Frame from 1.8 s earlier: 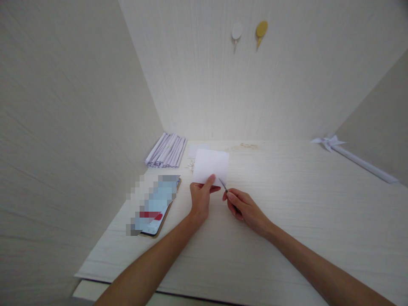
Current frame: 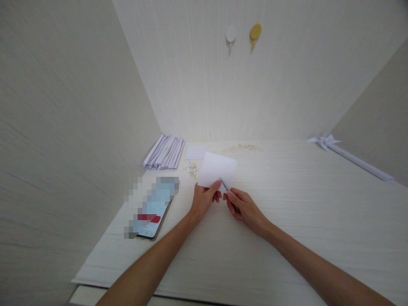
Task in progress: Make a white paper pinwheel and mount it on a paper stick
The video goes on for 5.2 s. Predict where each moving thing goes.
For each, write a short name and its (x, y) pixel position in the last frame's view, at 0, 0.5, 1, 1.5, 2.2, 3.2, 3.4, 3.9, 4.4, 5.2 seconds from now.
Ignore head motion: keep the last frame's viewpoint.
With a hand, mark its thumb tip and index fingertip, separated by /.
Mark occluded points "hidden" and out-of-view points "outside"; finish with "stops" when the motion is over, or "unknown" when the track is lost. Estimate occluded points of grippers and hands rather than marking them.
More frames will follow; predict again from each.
white paper square with diagonal slits: (217, 172) (218, 172) (218, 172) (212, 167) (217, 169) (209, 162) (208, 164) (208, 161) (213, 163) (215, 164)
left hand: (220, 181)/(220, 194) (221, 182)/(222, 194) (214, 177)/(213, 185) (204, 172)/(205, 178) (210, 176)/(209, 179) (220, 179)/(220, 189) (219, 178)/(219, 186) (219, 178)/(219, 188) (223, 181)/(222, 190) (218, 179)/(217, 181)

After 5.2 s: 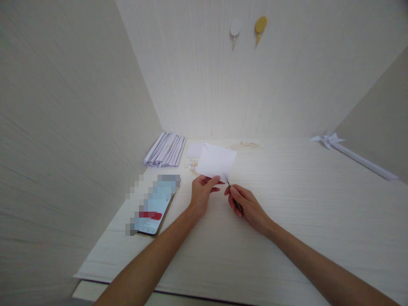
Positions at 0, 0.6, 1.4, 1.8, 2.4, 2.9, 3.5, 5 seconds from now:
left hand: (220, 177)/(218, 179) (219, 176)/(218, 177) (219, 176)/(219, 176) (219, 176)/(219, 176) (219, 176)/(219, 176) (220, 176)/(220, 176) (220, 177)/(219, 179) (226, 182)/(226, 190)

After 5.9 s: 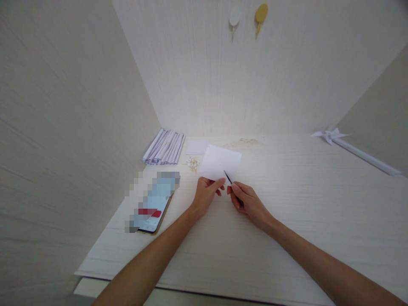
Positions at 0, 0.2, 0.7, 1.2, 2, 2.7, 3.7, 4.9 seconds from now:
white paper square with diagonal slits: (220, 164) (220, 164) (222, 165) (222, 166) (223, 165) (212, 168) (221, 172) (223, 173)
small metal thread snips: (232, 184) (232, 184) (232, 185) (233, 185) (245, 183) stops
right hand: (231, 184)/(228, 194) (230, 185)/(228, 194) (231, 185)/(229, 194) (231, 184)/(229, 195) (230, 185)/(235, 191) (230, 186)/(230, 191) (228, 188)/(233, 193) (230, 186)/(236, 191)

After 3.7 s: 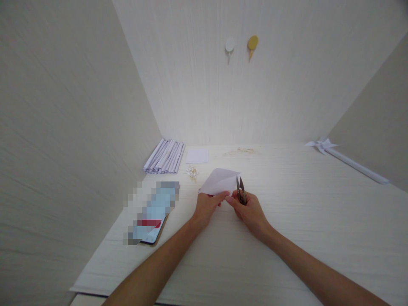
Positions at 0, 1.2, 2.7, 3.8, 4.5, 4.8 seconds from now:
white paper square with diagonal slits: (220, 182) (221, 183) (208, 176) (200, 175) (203, 177) (203, 177)
small metal thread snips: (242, 192) (244, 191) (242, 191) (227, 202) (227, 199) (227, 198)
left hand: (229, 192)/(224, 193) (228, 193)/(226, 194) (219, 184)/(217, 189) (213, 180)/(213, 180) (216, 182)/(217, 182) (216, 182)/(216, 181)
right hand: (226, 197)/(231, 202) (228, 195)/(234, 200) (228, 200)/(231, 203) (227, 198)/(222, 209) (227, 197)/(228, 211) (226, 198)/(229, 212)

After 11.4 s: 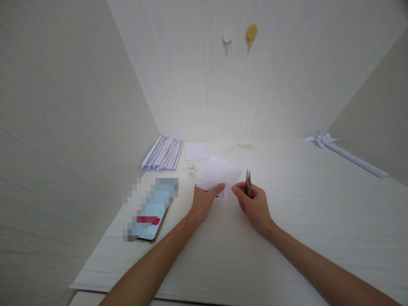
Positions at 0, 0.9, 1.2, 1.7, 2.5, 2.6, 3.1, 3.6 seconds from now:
white paper square with diagonal slits: (219, 175) (211, 174) (214, 175) (208, 173) (209, 175) stops
small metal thread snips: (249, 185) (240, 189) (240, 189) (234, 190) (230, 193) stops
right hand: (233, 188)/(236, 191) (227, 195)/(229, 198) (227, 196)/(230, 199) (233, 187)/(227, 195) (230, 191)/(227, 204) stops

